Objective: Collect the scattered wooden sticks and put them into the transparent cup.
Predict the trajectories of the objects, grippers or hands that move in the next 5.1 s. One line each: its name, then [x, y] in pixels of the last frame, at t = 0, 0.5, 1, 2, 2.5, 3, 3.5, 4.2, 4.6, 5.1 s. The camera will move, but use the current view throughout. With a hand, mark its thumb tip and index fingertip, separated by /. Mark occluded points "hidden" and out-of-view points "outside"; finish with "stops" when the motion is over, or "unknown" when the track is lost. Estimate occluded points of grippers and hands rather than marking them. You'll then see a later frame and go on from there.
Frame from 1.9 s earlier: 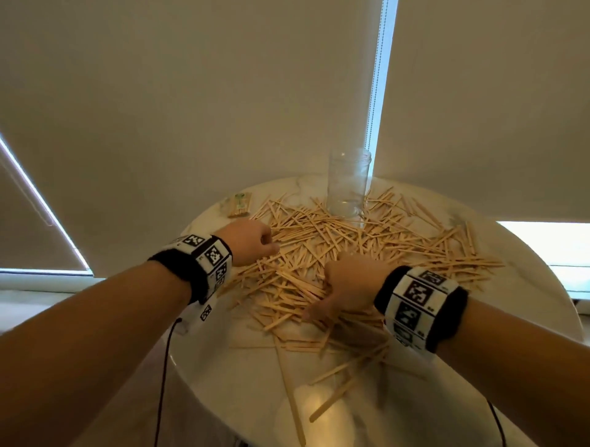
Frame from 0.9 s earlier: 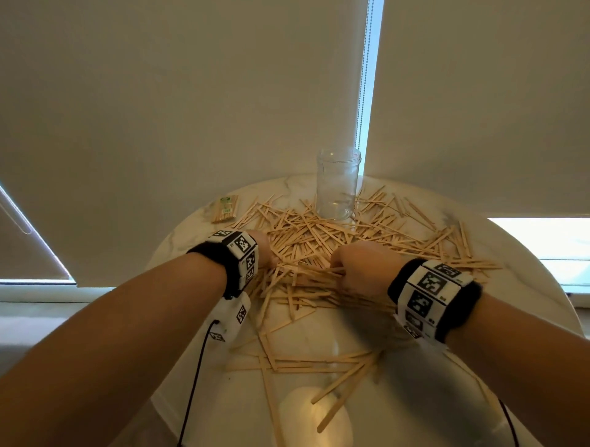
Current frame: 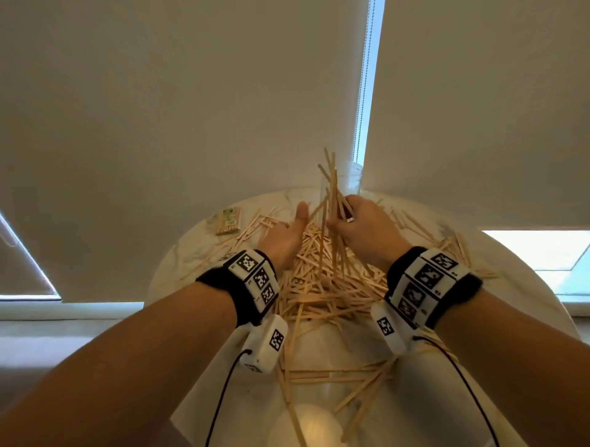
bundle of wooden sticks: [334, 210] [310, 231] [304, 229] [286, 218] [303, 224] [305, 215] [297, 196] [325, 215] [341, 225] [343, 202]
left hand: [306, 195]/[303, 233] [317, 197]/[323, 226] [312, 213]/[316, 234] [290, 210]/[301, 205] [309, 202]/[269, 166] [315, 187]/[319, 188] [306, 175]/[313, 202] [343, 252]/[332, 217] [285, 171]/[275, 192] [322, 175]/[326, 201]
right hand: [327, 214]/[328, 215] [310, 226]/[303, 216] [329, 236]/[308, 198] [347, 218]/[342, 225] [324, 213]/[312, 222] [312, 236]/[313, 239] [299, 251]/[302, 253] [320, 216]/[342, 235] [372, 203]/[385, 235] [358, 182]/[369, 214]

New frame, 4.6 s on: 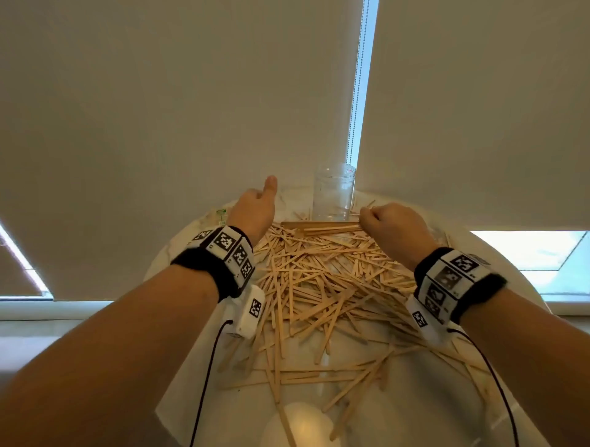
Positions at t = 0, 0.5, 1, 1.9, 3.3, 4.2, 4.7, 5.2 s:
bundle of wooden sticks: [332, 227] [336, 201] [336, 165] [332, 198] stops
bundle of wooden sticks: hidden hidden hidden hidden [333, 241] [316, 220] [295, 217] [306, 210]
left hand: [277, 173]/[267, 194] [314, 177]/[318, 203] [347, 181]/[308, 159] [293, 244]/[266, 252] [269, 244]/[273, 258] [312, 185]/[330, 219] [303, 201]/[305, 207] [321, 197]/[321, 204]
right hand: [363, 205]/[376, 238] [349, 185]/[360, 216] [340, 151]/[351, 155] [313, 276]/[342, 272] [345, 240]/[350, 244] [314, 229]/[313, 241] [330, 221]/[324, 214] [321, 221]/[316, 215]

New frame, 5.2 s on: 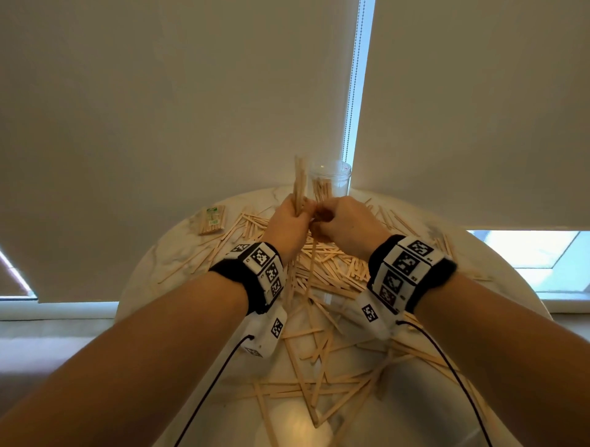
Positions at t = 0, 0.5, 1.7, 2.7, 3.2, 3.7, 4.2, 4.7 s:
bundle of wooden sticks: [299, 210] [304, 209] [301, 209] [290, 178] [327, 225] [327, 239] [322, 253] [343, 217]
left hand: [314, 197]/[314, 204] [317, 196]/[323, 202] [318, 196]/[324, 210] [306, 168]/[305, 192] [342, 233]/[322, 251] [339, 244]/[324, 256] [334, 258]/[335, 190] [287, 171]/[287, 176]
right hand: [314, 222]/[310, 215] [330, 186]/[330, 180] [335, 183]/[341, 180] [295, 258]/[296, 262] [324, 173]/[323, 203] [319, 202]/[330, 229] [312, 260]/[327, 260] [348, 226]/[360, 238]

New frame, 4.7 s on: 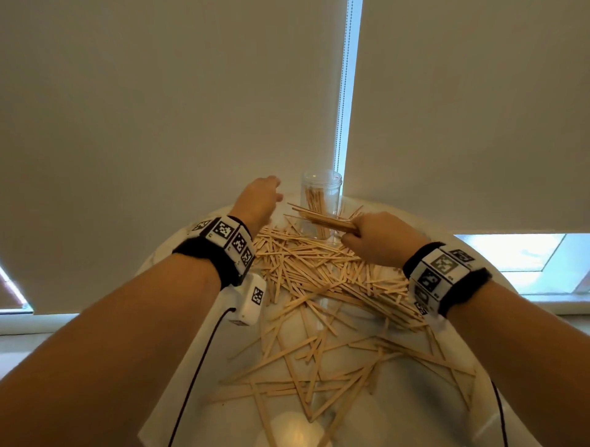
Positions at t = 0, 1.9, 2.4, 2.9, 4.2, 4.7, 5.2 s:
bundle of wooden sticks: [334, 223] [316, 180] [317, 196] [317, 213] stops
bundle of wooden sticks: hidden hidden hidden hidden [343, 350] [324, 327] [328, 320]
left hand: [281, 181]/[281, 185] [331, 194]/[300, 167] [327, 193]/[301, 166] [329, 193]/[301, 167] [312, 367]/[290, 346] [312, 344]/[313, 329] [343, 351]/[318, 340]
right hand: [338, 232]/[350, 242] [315, 180]/[335, 173] unknown

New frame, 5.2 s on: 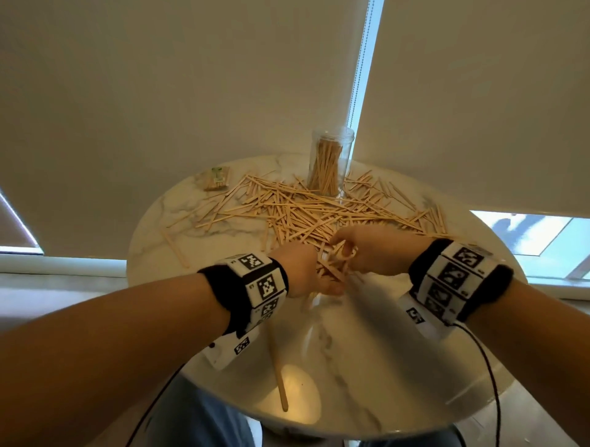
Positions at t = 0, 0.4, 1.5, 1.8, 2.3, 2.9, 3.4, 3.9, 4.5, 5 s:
bundle of wooden sticks: [330, 263] [320, 268] [323, 257] [325, 254] [317, 250] [305, 224] [294, 202] [291, 184] [306, 181] [292, 169]
single flat wooden stick: [277, 367] [277, 367] [277, 367] [277, 367] [277, 367] [312, 357] [352, 200] hidden hidden hidden
left hand: [342, 290]/[318, 280] [314, 279]/[309, 268] [334, 280]/[308, 248] [329, 275]/[313, 229] [300, 253]/[301, 239] [304, 254]/[296, 252] [301, 203]/[303, 212] [303, 180]/[300, 192] [312, 173]/[320, 187] [301, 161]/[309, 174]
right hand: [348, 265]/[328, 245] [327, 273]/[313, 253] [329, 257]/[326, 248] [323, 260]/[320, 248] [334, 250]/[335, 221] [331, 355]/[339, 348] [352, 212]/[356, 216] [311, 201]/[323, 186] [326, 189]/[320, 203] [349, 197]/[341, 202]

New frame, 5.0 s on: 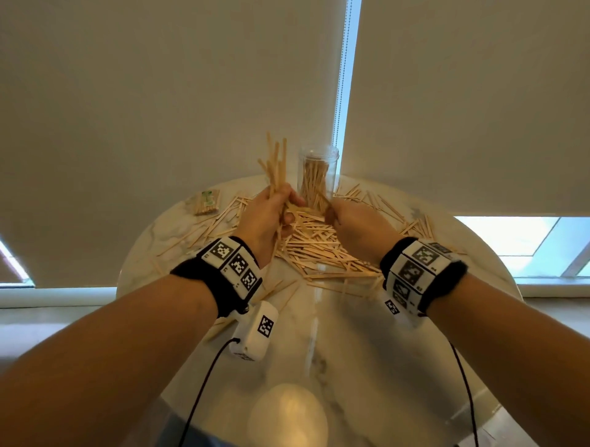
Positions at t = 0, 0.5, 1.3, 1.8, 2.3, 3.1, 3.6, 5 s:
bundle of wooden sticks: [277, 194] [293, 197] [267, 274] [282, 245] [269, 230] [279, 203] [289, 206] [271, 185]
left hand: [285, 185]/[294, 197] [309, 179]/[311, 203] [281, 310]/[246, 294] [279, 268]/[270, 266] [271, 234]/[268, 246] [289, 189]/[295, 206] [300, 196]/[301, 197] [279, 163]/[283, 180]
right hand: [336, 216]/[328, 222] [306, 237]/[305, 235] [336, 271]/[347, 261] [321, 256]/[326, 250] [336, 230]/[338, 236] [294, 217]/[298, 198] [306, 192]/[306, 195] [288, 247]/[291, 243]

